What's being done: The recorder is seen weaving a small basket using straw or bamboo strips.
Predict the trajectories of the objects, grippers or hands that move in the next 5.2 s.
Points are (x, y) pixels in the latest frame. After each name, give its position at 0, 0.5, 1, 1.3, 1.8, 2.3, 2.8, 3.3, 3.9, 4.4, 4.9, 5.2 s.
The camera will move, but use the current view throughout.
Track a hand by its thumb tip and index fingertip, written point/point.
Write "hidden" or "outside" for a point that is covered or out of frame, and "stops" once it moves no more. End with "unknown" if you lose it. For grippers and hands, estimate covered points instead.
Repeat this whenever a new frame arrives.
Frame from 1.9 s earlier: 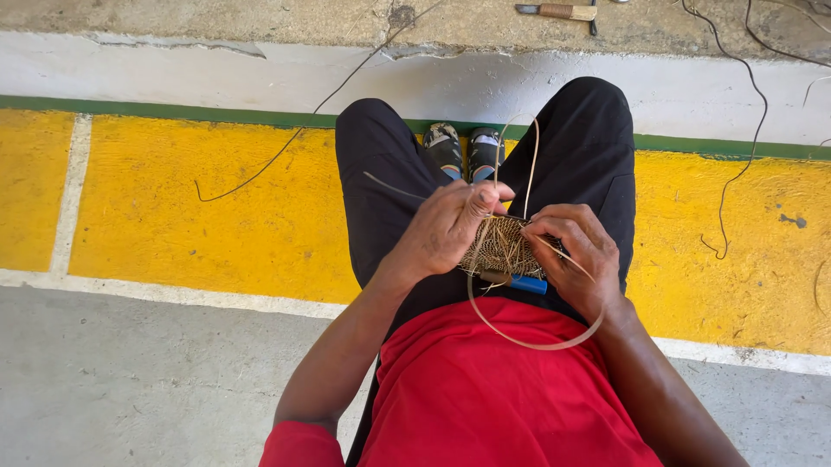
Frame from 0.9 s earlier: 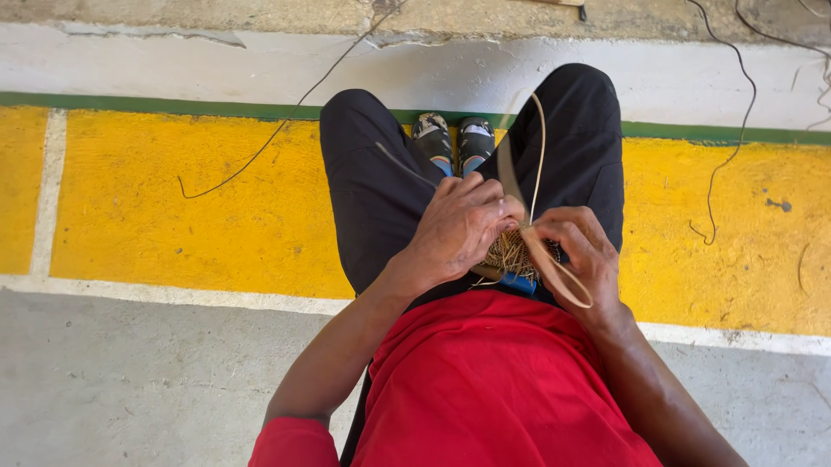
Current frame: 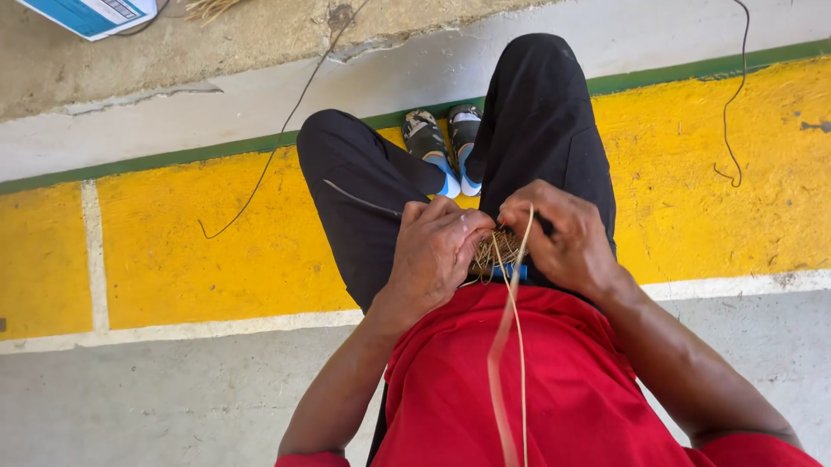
long thin weaving strip: (500, 389) (509, 383) (511, 381) (482, 387) (490, 357) (519, 105) (516, 93) (562, 50) (507, 192) (546, 71) (444, 83) (439, 85)
left hand: (487, 234)/(490, 225) (487, 248)/(511, 237) (482, 254)/(508, 248) (475, 249)/(499, 240) (487, 222)/(499, 220) (490, 223)/(503, 219) (492, 231)/(504, 225) (484, 206)/(488, 201) (489, 204)/(495, 210) (481, 194)/(492, 201) (475, 204)/(491, 190) (484, 199)/(493, 181)
right hand: (507, 213)/(512, 207) (510, 235)/(495, 229) (510, 245)/(495, 239) (498, 236)/(498, 230) (514, 188)/(501, 194) (535, 54)/(527, 63) (531, 18)/(549, 62) outside (514, 216)/(499, 218) (758, 236)/(715, 238) (524, 205)/(522, 197) (515, 204)/(517, 195)

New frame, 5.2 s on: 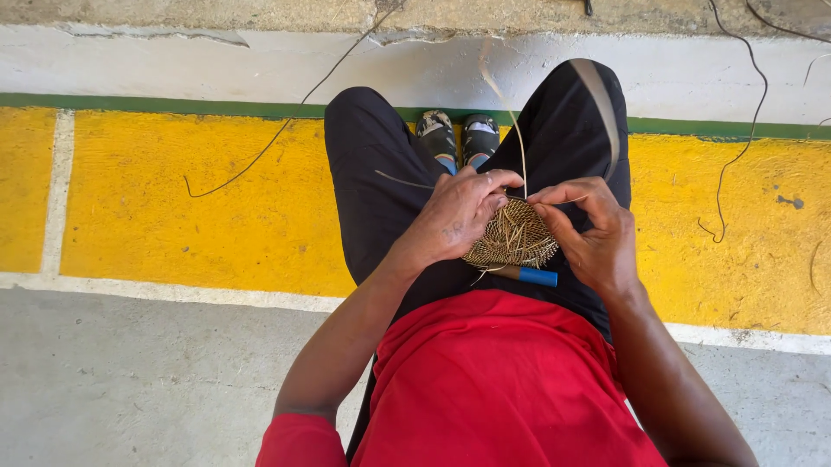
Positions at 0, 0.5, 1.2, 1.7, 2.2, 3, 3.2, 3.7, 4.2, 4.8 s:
small oval woven basket piece: (506, 235) (504, 236) (483, 265) (518, 257) (519, 256) (522, 254) (518, 248) (521, 243) (525, 248) (515, 239)
long thin weaving strip: (491, 78) (544, 31) (482, 405) (560, 365) (564, 442) (539, 110) (539, 182) (556, 101) (536, 193) (602, 93)
left hand: (508, 198)/(519, 183) (507, 201)/(511, 195) (480, 280)/(443, 265) (510, 244)/(529, 234) (516, 239)/(524, 230) (516, 232)/(536, 226) (516, 224)/(536, 222) (517, 221)/(535, 217) (521, 222)/(537, 221) (511, 204)/(517, 198)
right hand: (539, 207)/(543, 199) (530, 212)/(536, 205) (521, 296)/(525, 279) (540, 236)/(536, 235) (540, 211)/(547, 232) (623, 80)/(622, 86) (538, 197)/(525, 198) (575, 86)/(563, 113) (551, 164)/(542, 169) outside/(695, 16)

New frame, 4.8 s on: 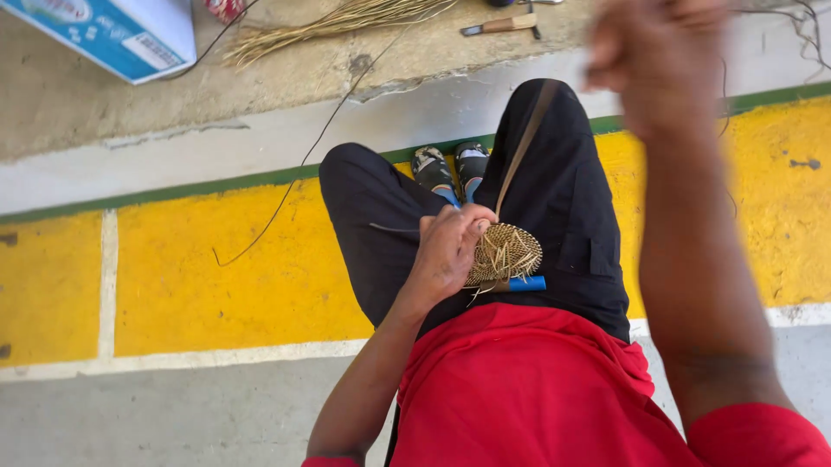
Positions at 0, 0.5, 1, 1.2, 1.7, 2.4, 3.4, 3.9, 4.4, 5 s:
long thin weaving strip: (539, 110) (516, 236) (527, 171) (532, 138) (511, 111) (549, 61) (688, 303) (661, 441) (543, 465) (555, 437)
left hand: (486, 221)/(493, 214) (495, 231)/(495, 224) (482, 206)/(485, 214) (481, 218)/(493, 215) (484, 224)/(498, 210) (485, 225)/(499, 213) (490, 235)/(500, 217) (489, 247)/(501, 225) stops
right hand: (614, 9)/(598, 33) (515, 234)/(509, 238) unknown

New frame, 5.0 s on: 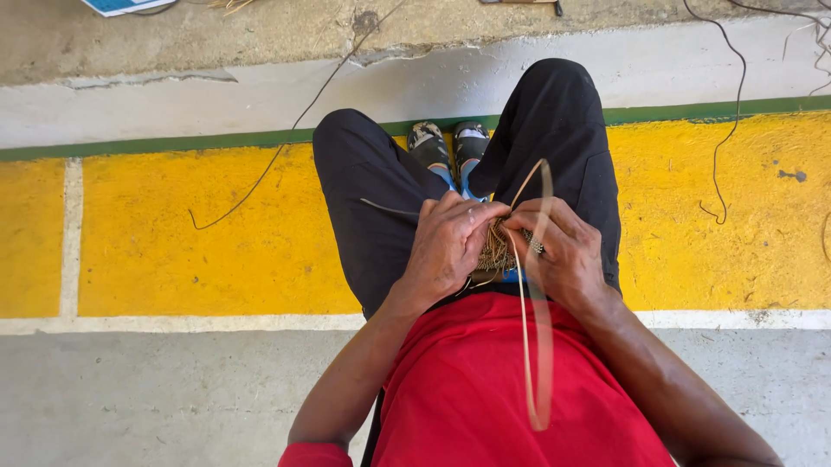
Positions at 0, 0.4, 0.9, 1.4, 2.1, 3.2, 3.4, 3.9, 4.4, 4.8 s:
long thin weaving strip: (539, 422) (540, 379) (471, 315) (551, 124) (543, 150) (581, 171) (567, 298) (416, 72) (536, 292) (568, 308)
left hand: (488, 221)/(504, 204) (486, 243)/(510, 224) (485, 247)/(503, 228) (497, 250)/(515, 238) (492, 227)/(500, 221) (494, 219)/(508, 212) (494, 218)/(509, 211) (496, 217)/(502, 208) (484, 208)/(492, 200) (493, 204)/(502, 195)
right hand: (506, 228)/(512, 220) (518, 223)/(510, 222) (537, 164)/(531, 160) (602, 21)/(608, 57) (504, 195)/(537, 213) (507, 181)/(507, 193) (494, 144)/(515, 163) (478, 87)/(491, 99) (543, 205)/(533, 176) (531, 220)/(517, 225)

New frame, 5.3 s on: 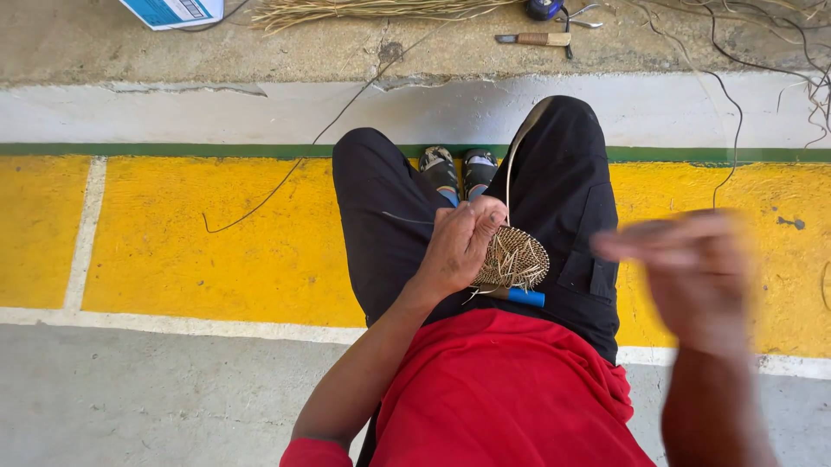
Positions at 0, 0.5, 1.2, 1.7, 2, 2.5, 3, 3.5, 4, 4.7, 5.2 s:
small oval woven basket piece: (505, 258) (508, 257) (503, 267) (492, 289) (491, 290) (489, 279) (505, 282) (513, 276) (510, 268) (509, 268) (506, 259)
long thin weaving strip: (526, 127) (539, 102) (604, 155) outside outside (584, 453) (549, 427) (568, 169) (540, 214) (544, 196) (555, 145)
left hand: (502, 213)/(505, 213) (498, 229)/(505, 222) (502, 242)/(506, 238) (468, 309)/(456, 294) (477, 312)/(462, 294) (487, 277)/(465, 272) (500, 271)/(505, 263) (516, 264)/(513, 261) (516, 238)/(516, 238) (510, 241)/(523, 235) (507, 238)/(520, 233)
right hand: (690, 269)/(667, 260) (540, 234)/(544, 227) (524, 254)/(524, 244) (538, 309)/(532, 290) (534, 310)/(526, 291) (522, 295)/(520, 278) (537, 251)/(519, 246) (611, 98)/(608, 105) (525, 202)/(537, 214) (534, 219)/(531, 239) (532, 173)/(523, 182)

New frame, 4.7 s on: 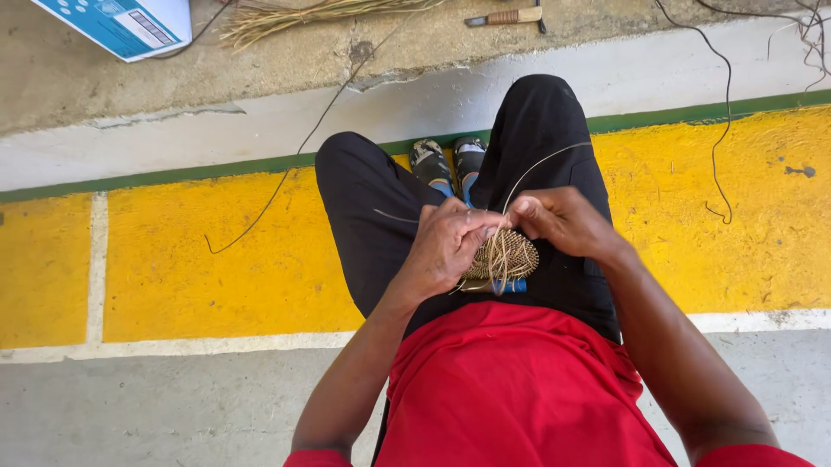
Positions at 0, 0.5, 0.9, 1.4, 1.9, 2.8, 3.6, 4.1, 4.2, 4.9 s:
long thin weaving strip: (522, 178) (527, 124) (542, 151) (516, 116) (540, 288) (615, 230) (600, 43) (638, 142) (658, 153) (671, 134)
left hand: (492, 229)/(505, 220) (489, 226)/(501, 219) (496, 232)/(508, 226) (488, 214)/(489, 204) (489, 212)/(491, 210) (480, 192)/(492, 210) (484, 218)/(496, 208) stops
right hand: (515, 202)/(516, 223) (507, 157)/(501, 166) (496, 114)/(489, 135) (548, 34)/(540, 45) (528, 212)/(527, 190) (681, 255)/(643, 250) (507, 226)/(510, 218) (503, 227)/(504, 217) stops

